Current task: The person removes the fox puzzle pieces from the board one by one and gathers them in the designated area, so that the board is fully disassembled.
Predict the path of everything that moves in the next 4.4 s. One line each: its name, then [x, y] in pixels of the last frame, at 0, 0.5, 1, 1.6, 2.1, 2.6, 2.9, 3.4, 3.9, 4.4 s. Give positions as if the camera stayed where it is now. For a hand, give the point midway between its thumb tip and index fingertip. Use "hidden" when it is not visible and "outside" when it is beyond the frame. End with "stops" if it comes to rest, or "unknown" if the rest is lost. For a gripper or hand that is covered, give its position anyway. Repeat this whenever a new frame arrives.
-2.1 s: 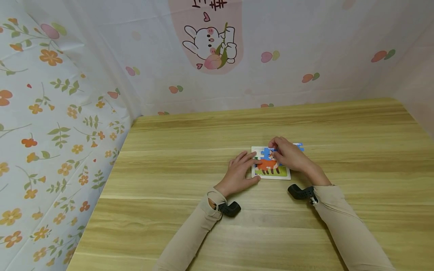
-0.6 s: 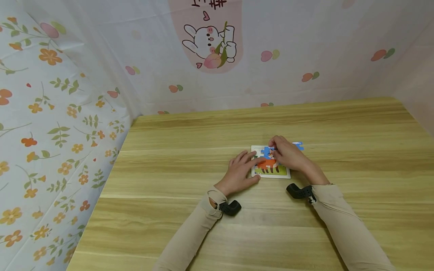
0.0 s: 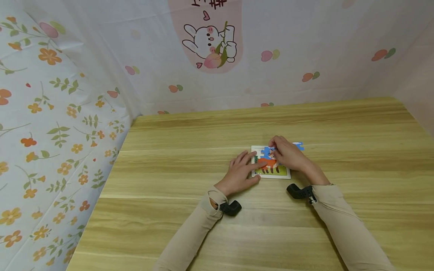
blue sky puzzle piece with fox ear: [269, 152] [269, 153] [269, 152] [269, 153] [270, 152] [269, 153] [269, 151] [271, 148] [274, 146] [287, 140]
right hand: [275, 149] [275, 148] [275, 147] [275, 148] [275, 152] [276, 153] [277, 152] [277, 145] [282, 145] [296, 139]

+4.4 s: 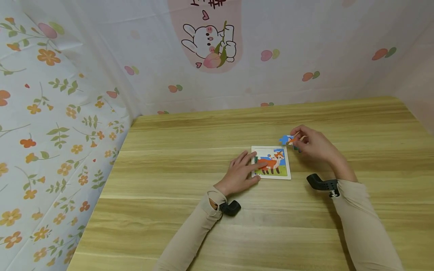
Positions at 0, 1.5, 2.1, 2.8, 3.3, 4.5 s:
blue sky puzzle piece with fox ear: [288, 140] [313, 142] stops
right hand: [296, 139] [322, 138] [320, 141] [323, 141] [323, 142] [285, 157]

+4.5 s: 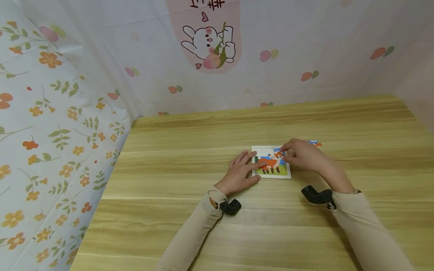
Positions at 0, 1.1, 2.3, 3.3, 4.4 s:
fox head puzzle piece: [279, 154] [279, 153] [279, 152] [281, 152] [318, 139]
right hand: [285, 156] [281, 157] [282, 154] [283, 152] [320, 140]

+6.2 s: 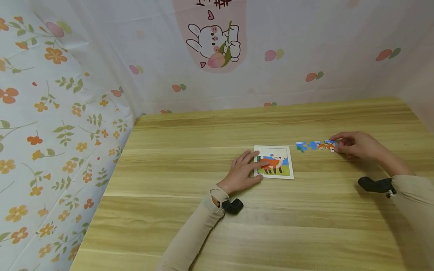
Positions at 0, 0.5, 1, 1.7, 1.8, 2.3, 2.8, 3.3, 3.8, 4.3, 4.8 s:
right hand: [337, 145] [337, 145] [335, 141] [281, 158] [274, 161] [270, 163] stops

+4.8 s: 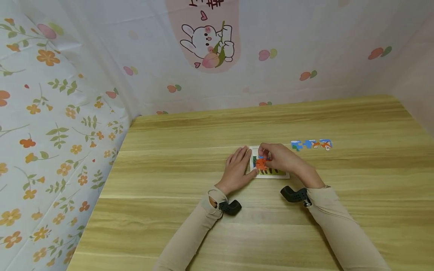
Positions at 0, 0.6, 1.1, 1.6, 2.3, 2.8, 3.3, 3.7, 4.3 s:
orange and green fox back puzzle piece: [259, 162] [261, 158] [268, 154] [276, 151] [277, 153] stops
right hand: [266, 161] [268, 157] [275, 153] [283, 151] [284, 153] stops

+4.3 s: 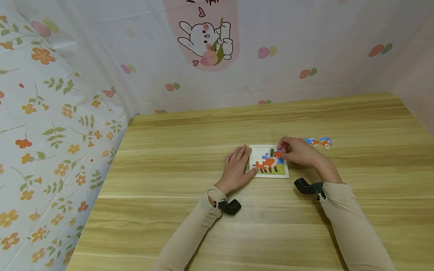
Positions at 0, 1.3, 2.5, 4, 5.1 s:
orange and green fox back puzzle piece: [277, 154] [276, 153] [290, 149] [299, 154] [300, 155]
right hand: [283, 153] [282, 153] [295, 148] [306, 153] [307, 155]

